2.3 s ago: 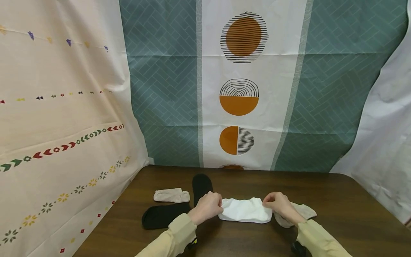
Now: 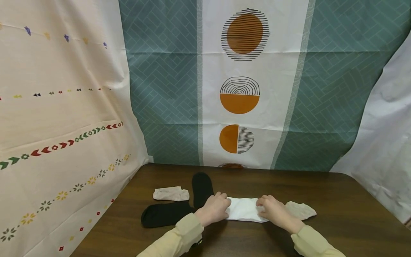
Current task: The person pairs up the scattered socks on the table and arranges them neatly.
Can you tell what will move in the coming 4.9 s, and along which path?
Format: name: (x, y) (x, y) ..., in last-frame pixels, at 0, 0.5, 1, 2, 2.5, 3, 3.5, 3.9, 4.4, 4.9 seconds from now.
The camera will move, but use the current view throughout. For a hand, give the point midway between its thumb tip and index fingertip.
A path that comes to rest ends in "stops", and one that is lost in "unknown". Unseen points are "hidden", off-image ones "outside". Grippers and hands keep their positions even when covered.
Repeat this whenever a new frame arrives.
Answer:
white ankle sock: (245, 208) (245, 209) (245, 209) (245, 203) (245, 201) (245, 199) (245, 198) stops
white ankle sock: (245, 219) (245, 219) (245, 218) (245, 212) (245, 210) (245, 209) (245, 207) (245, 206) stops
left hand: (225, 212) (229, 212) (227, 215) (228, 209) (229, 206) (229, 205) (229, 204) stops
right hand: (257, 212) (256, 210) (257, 213) (257, 209) (256, 208) (257, 206) (256, 205) (256, 204) stops

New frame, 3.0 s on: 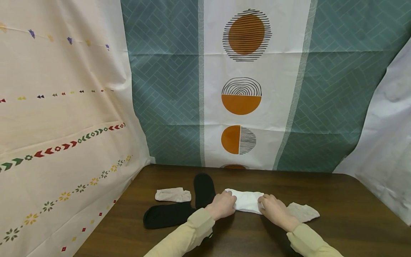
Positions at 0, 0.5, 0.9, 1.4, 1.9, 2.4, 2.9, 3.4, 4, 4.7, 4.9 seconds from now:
white ankle sock: (247, 201) (247, 200) (247, 199) (247, 198) (247, 196) (247, 195) (246, 193) (245, 190) (245, 189) stops
white ankle sock: (247, 210) (247, 208) (247, 207) (247, 206) (247, 205) (247, 203) (246, 201) (245, 198) (245, 196) stops
left hand: (231, 207) (231, 205) (231, 205) (231, 204) (232, 203) (232, 202) (232, 199) (231, 198) stops
right hand: (259, 208) (259, 206) (258, 205) (258, 204) (258, 202) (259, 201) (258, 199) (258, 198) (258, 196) stops

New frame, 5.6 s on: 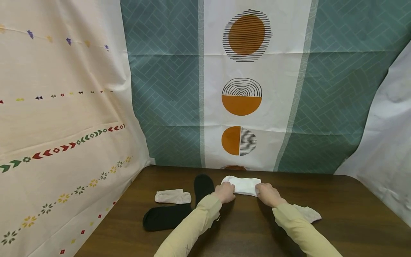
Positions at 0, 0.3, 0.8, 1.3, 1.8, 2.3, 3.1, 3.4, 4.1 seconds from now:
left hand: (231, 195) (231, 194) (231, 194) (231, 193) (231, 192) (234, 187) (246, 186) (250, 188) (258, 197)
right hand: (257, 194) (257, 193) (257, 192) (255, 188) (256, 191) (257, 186) (265, 184) (272, 184) (282, 188)

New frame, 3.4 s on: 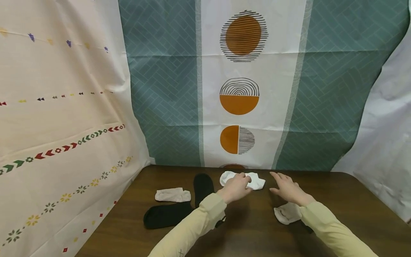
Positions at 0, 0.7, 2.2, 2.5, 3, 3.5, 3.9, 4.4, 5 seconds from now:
left hand: (248, 186) (256, 194) (276, 212) stops
right hand: (269, 182) (279, 186) (293, 201) (294, 202) (295, 204) (296, 204) stops

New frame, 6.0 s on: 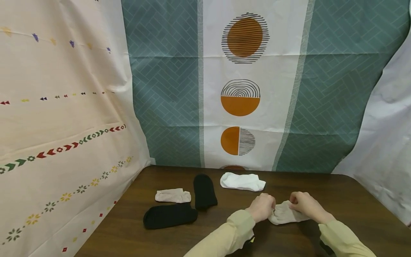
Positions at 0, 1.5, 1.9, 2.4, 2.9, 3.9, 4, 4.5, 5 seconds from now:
beige ankle sock: (287, 213) (264, 207) (258, 205) (250, 205) (245, 204) stops
left hand: (269, 210) (245, 201) (240, 198) (232, 197) (228, 196) (229, 197) (230, 196) (228, 195) (221, 191)
right hand: (289, 206) (267, 201) (262, 201) (255, 201) (251, 201) (253, 203) (253, 203) (254, 199) (250, 195)

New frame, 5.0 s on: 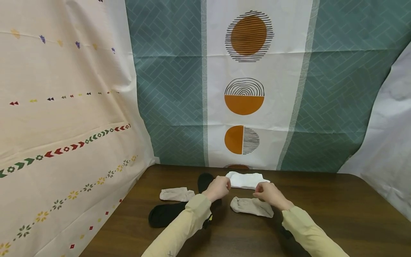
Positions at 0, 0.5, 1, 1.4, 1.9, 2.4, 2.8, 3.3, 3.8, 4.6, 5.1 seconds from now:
left hand: (225, 190) (213, 185) (201, 182) (189, 183) (177, 186) (166, 188) (160, 191) (157, 194) stops
right hand: (254, 195) (244, 192) (231, 189) (221, 188) (210, 189) (200, 189) (194, 190) (190, 192) (189, 195) stops

